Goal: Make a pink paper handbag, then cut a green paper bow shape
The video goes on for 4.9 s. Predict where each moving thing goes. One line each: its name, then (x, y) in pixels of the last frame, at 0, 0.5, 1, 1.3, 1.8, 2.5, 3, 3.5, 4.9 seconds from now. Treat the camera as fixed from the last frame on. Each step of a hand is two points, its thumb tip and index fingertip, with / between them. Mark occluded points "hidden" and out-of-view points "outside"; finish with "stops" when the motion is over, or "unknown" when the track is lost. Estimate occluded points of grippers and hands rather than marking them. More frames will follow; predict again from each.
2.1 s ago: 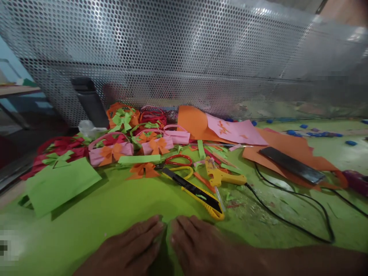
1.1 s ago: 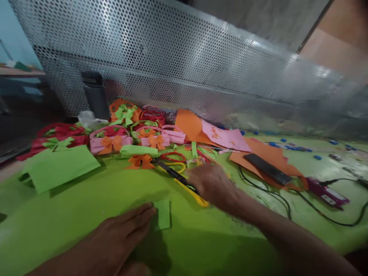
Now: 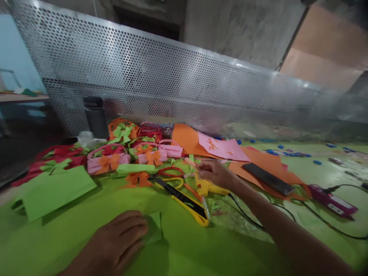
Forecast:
light orange pen: (192, 164) (162, 211) (167, 207) (164, 210) (155, 185) (170, 203) (185, 193) (172, 198) (168, 202)
left hand: (144, 238)/(151, 230) (153, 222)/(155, 196) (158, 214)/(155, 206) (154, 212)/(147, 212) (146, 193)/(142, 201) (162, 212)/(153, 241) outside/(156, 245) outside/(159, 246) outside/(158, 252)
right hand: (198, 174)/(196, 172) (177, 214)/(170, 214) (176, 214)/(180, 214) (175, 215)/(185, 219) unknown

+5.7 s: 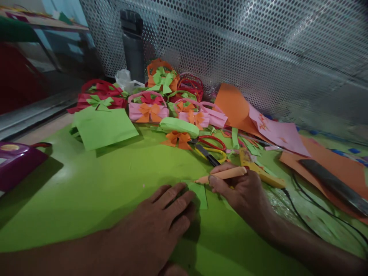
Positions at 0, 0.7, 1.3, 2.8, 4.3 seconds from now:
light orange pen: (222, 176) (226, 176) (229, 178) (228, 181) (231, 184)
right hand: (211, 177)/(210, 182) (214, 178)/(214, 181) (217, 179)/(217, 187) (216, 182)/(214, 189) (217, 183)/(215, 188)

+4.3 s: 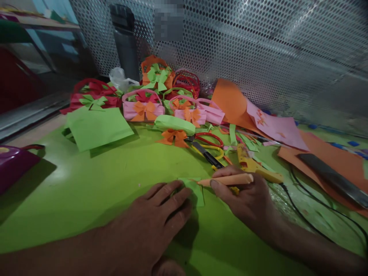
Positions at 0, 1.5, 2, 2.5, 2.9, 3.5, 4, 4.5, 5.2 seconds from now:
small folded green paper: (194, 192) (194, 192) (194, 192) (194, 192) (194, 192) (194, 192) (194, 192) (191, 192) (212, 169)
light orange pen: (227, 181) (233, 183) (221, 183) (216, 182) (212, 181) (228, 179) (215, 171) (212, 170) (262, 159)
left hand: (190, 274)/(195, 208) (187, 274)/(194, 210) outside/(193, 211) (187, 275)/(193, 211) (189, 275)/(193, 212) outside/(193, 211) outside/(194, 209) (180, 223)/(187, 182) (222, 162)/(210, 172)
right hand: (213, 180)/(211, 186) (218, 181)/(217, 188) (208, 183)/(204, 184) (204, 183)/(200, 185) (201, 181)/(197, 181) (214, 179)/(210, 174) (209, 176)/(201, 167) (206, 175)/(200, 170) (245, 157)/(241, 152)

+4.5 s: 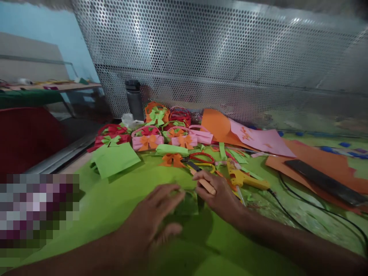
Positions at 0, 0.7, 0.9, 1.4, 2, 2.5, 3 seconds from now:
small folded green paper: (188, 202) (199, 179) (203, 180) (198, 184) (179, 157) (189, 177) (185, 171)
light orange pen: (204, 182) (234, 168) (230, 169) (221, 174) (205, 186) (224, 150) (222, 155)
left hand: (178, 226)/(184, 194) (202, 172)/(197, 181) (206, 176)/(203, 180) (200, 179)/(198, 178) (178, 155)/(178, 154) (189, 173)/(191, 173) (183, 169)/(186, 168)
right hand: (200, 187)/(194, 183) (218, 167)/(217, 164) (214, 171)/(216, 168) (209, 177)/(209, 174) (212, 197)/(198, 186) (228, 154)/(226, 150) (227, 156)/(229, 160)

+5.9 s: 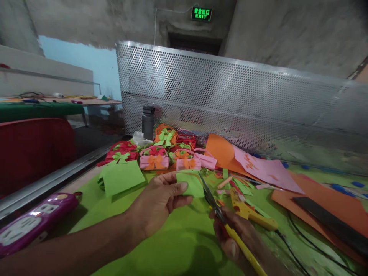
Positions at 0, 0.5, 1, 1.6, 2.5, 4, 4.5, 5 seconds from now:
small folded green paper: (190, 184) (192, 186) (204, 212) (204, 204) (204, 203) (191, 179) (193, 182) (194, 185)
scissors with red and yellow handles: hidden hidden (227, 195) (226, 198) (227, 202) hidden hidden (216, 215)
left hand: (189, 186)/(183, 179) (192, 185)/(189, 183) (206, 207)/(203, 206) (208, 208)/(203, 216) (204, 199)/(200, 205) (190, 180)/(183, 192) (195, 183)/(191, 188) (196, 185)/(193, 191)

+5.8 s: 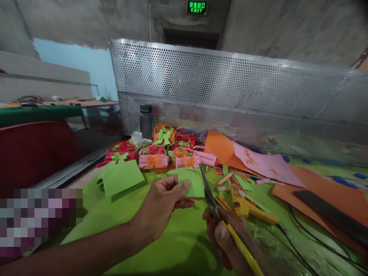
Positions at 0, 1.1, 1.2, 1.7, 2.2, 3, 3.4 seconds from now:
right hand: (217, 225)/(204, 223) (214, 223)/(204, 222) (214, 225)/(204, 223) (215, 226)/(204, 224) (214, 228)/(205, 225) (214, 230)/(207, 226) (217, 233)/(209, 226)

